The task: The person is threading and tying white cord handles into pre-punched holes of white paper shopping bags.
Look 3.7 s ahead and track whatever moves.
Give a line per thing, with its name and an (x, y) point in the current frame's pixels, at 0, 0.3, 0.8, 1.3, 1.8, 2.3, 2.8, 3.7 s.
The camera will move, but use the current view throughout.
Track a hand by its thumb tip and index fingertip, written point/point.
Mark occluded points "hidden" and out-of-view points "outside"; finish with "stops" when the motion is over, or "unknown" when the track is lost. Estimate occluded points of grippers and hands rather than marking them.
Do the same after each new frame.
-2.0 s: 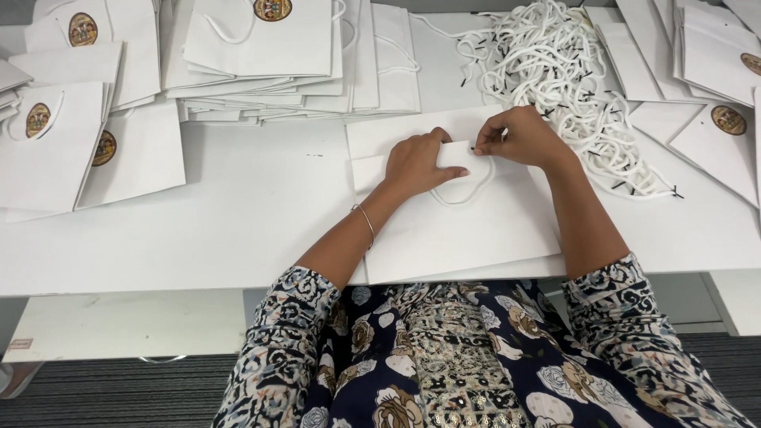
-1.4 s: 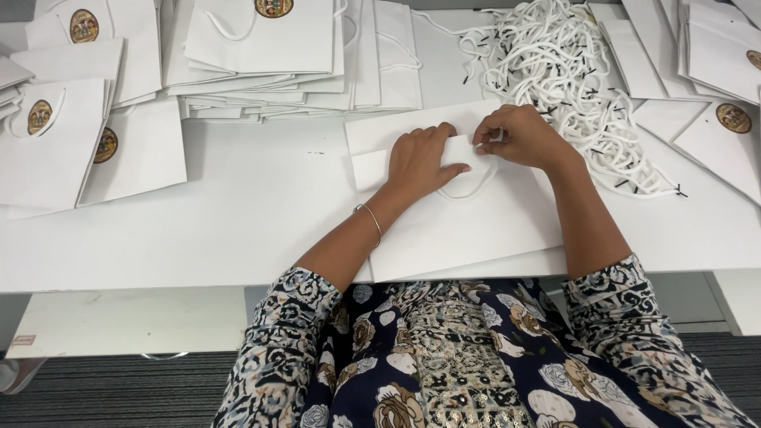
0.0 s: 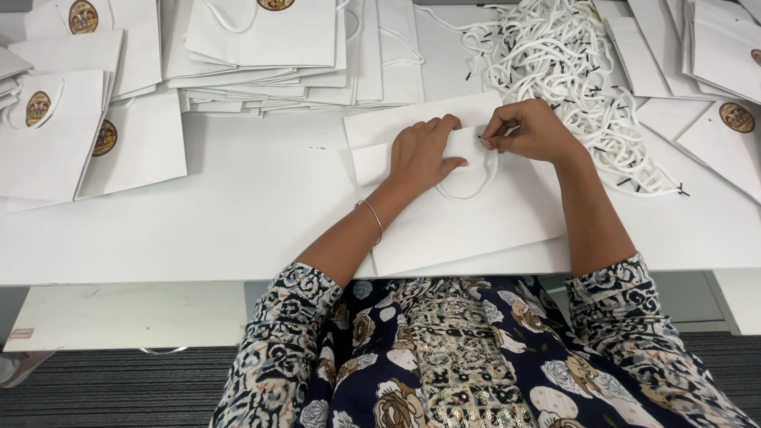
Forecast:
white paper bag with cord handle: (458, 193) (459, 193) (461, 193) (461, 194) (460, 192) (459, 193) (461, 192) (481, 180)
white cord handle with black tips: (473, 194) (472, 189) (478, 193) (478, 201) (479, 205) (470, 201) (472, 195) (518, 174)
left hand: (466, 166)/(454, 131) (466, 166)/(458, 131) (467, 168)/(453, 137) (466, 168)/(458, 153) (465, 168)/(457, 158) (465, 161)/(455, 151) (465, 156)/(451, 145) (479, 153)/(468, 150)
right hand: (489, 144)/(488, 139) (488, 136)/(488, 130) (488, 145)/(487, 136) (486, 155)/(490, 136) (484, 144)/(493, 141) (497, 110)/(507, 108) (494, 149)/(498, 157) (536, 143)/(533, 127)

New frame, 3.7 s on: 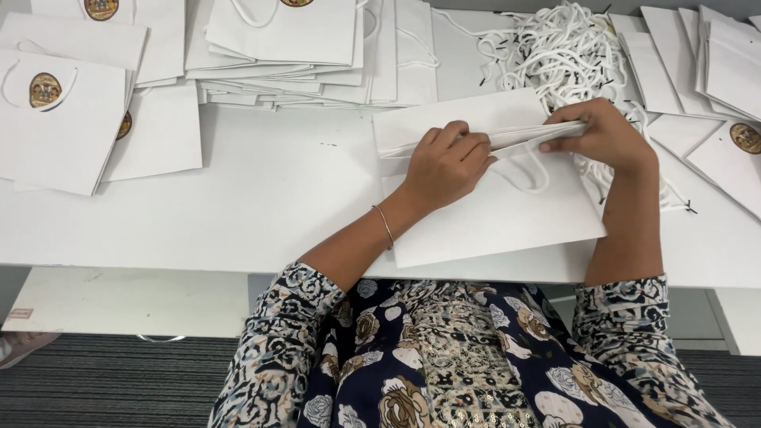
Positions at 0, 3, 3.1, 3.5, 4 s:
right hand: (546, 150)/(543, 134) outside outside outside outside

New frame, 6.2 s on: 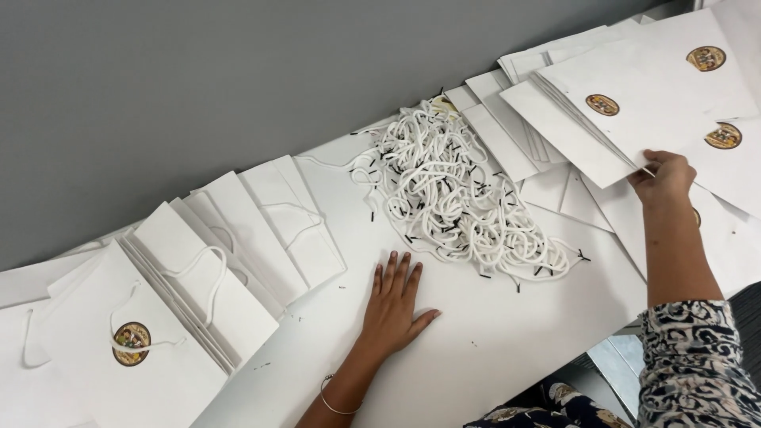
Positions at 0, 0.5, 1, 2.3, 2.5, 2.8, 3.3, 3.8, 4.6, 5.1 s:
stack of white paper bags without handles: (624, 101) (592, 119) (459, 165) stops
white paper bag with round logo: hidden (601, 112) (573, 124) (524, 117) (480, 168) (442, 215) (359, 306) (316, 311) (331, 309) (329, 324)
stack of white paper bags with handles: (190, 283) (190, 283) (190, 283) (190, 283) (160, 290) (113, 328) (81, 352) outside outside outside
left hand: (439, 310)/(417, 263) (388, 278)/(347, 251) (386, 279)/(345, 253) (385, 272)/(344, 245) (340, 260)/(310, 243) (250, 268)/(219, 259) (210, 295)/(191, 266) (51, 350)/(36, 321) (262, 308)/(259, 290) (341, 367)/(309, 306)
right hand: (649, 152)/(650, 151) (612, 155)/(643, 153) (596, 165)/(632, 164) (600, 132)/(614, 117) (555, 155)/(561, 137) (513, 184)/(515, 164) (416, 246)/(415, 226) (371, 257)/(371, 238) (388, 265)/(396, 239) (358, 247)/(354, 232)

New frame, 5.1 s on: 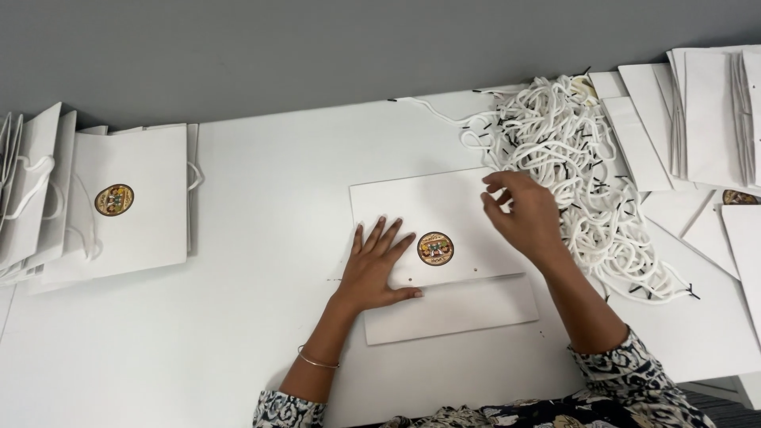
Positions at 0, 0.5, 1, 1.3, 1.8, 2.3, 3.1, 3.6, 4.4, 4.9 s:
bunch of white cords: hidden (565, 102) (571, 97) (638, 82) (568, 144) (568, 144) hidden hidden hidden hidden
white cord handle with black tips: hidden hidden hidden hidden hidden (573, 154) (502, 222) (500, 230) (525, 261) (509, 295)
left hand: (425, 299)/(412, 236) (427, 295)/(414, 234) (427, 292)/(414, 232) (425, 291)/(413, 233) (427, 289)/(414, 230) (427, 289)/(415, 229) (427, 285)/(413, 227) (436, 300)/(418, 243) (445, 296)/(431, 233) (425, 365)/(446, 325)
right hand: (485, 197)/(487, 182) (567, 141)/(589, 123) (566, 100)/(570, 85) (644, 89)/(648, 73) (617, 155)/(614, 146) (562, 146)/(564, 142) (455, 238)/(446, 233) (464, 262)/(454, 251) (469, 260)/(461, 248) (502, 385)/(457, 317)

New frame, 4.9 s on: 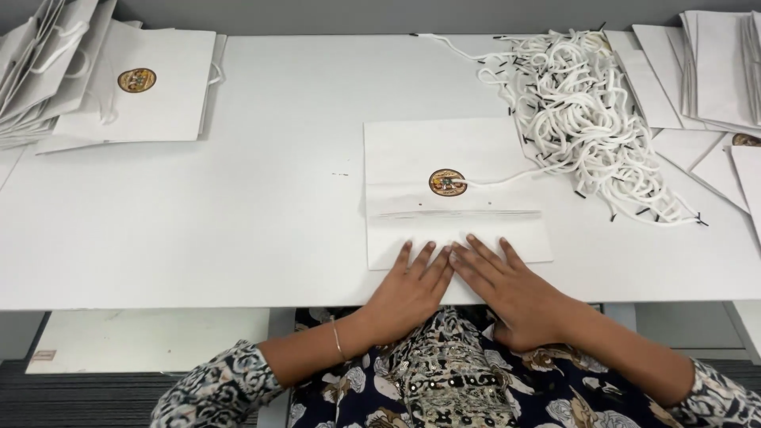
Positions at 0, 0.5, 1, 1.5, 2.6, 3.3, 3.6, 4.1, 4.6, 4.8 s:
white paper bag with round logo: (452, 193) (452, 193) (452, 193) (452, 193) (461, 204) (461, 209) (462, 214) stops
white cord handle with black tips: (514, 178) (514, 178) (514, 178) (514, 178) (508, 185) (505, 195) (502, 198) (498, 200) (492, 197) (489, 196)
left hand: (420, 307)/(445, 262) (435, 281)/(451, 265) (435, 282)/(453, 267) (422, 311)/(453, 272) (424, 212)/(415, 193) (416, 227)/(415, 203) (415, 221)/(416, 210) (413, 212)/(408, 213) (415, 211)/(411, 211) (419, 215)/(413, 207)
right hand: (500, 329)/(457, 256) (489, 277)/(468, 257) (490, 278)/(467, 254) (483, 281)/(463, 258) (442, 194)/(434, 187) (437, 219)/(434, 212) (441, 220)/(430, 215) (430, 221)/(428, 216) (428, 210)/(427, 197) (443, 196)/(438, 180)

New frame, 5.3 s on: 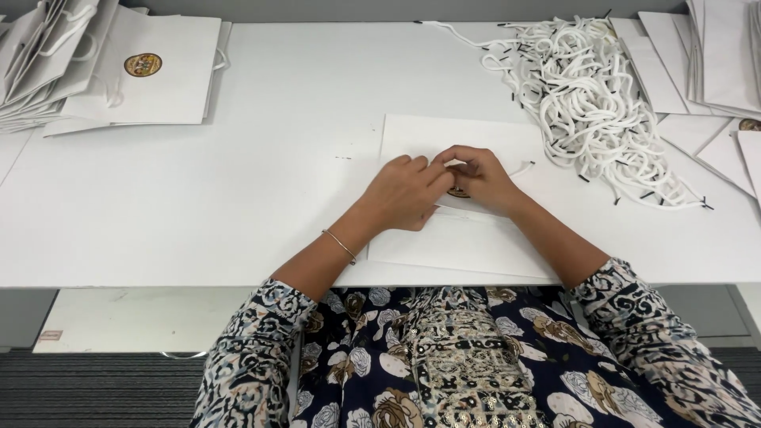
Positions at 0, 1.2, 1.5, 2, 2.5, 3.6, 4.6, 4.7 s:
white paper bag with round logo: (460, 194) (438, 188) (435, 188) (435, 190) (441, 191) (450, 199) (457, 186) (456, 188)
white cord handle with black tips: (476, 174) (436, 168) (432, 168) (436, 169) (440, 168) (448, 174) stops
left hand: (430, 208)/(435, 185) (447, 190)/(456, 190) (444, 187)/(452, 187) (442, 187)/(449, 187) (447, 189)/(457, 188) (468, 194)/(457, 191) (480, 221)/(466, 205) (479, 224)/(465, 205)
right hand: (443, 174)/(434, 163) (475, 178)/(469, 171) (478, 179)/(469, 167) (478, 175)/(473, 169) (478, 185)/(474, 180) (493, 194)/(481, 188) (586, 53)/(607, 28) (610, 15)/outside

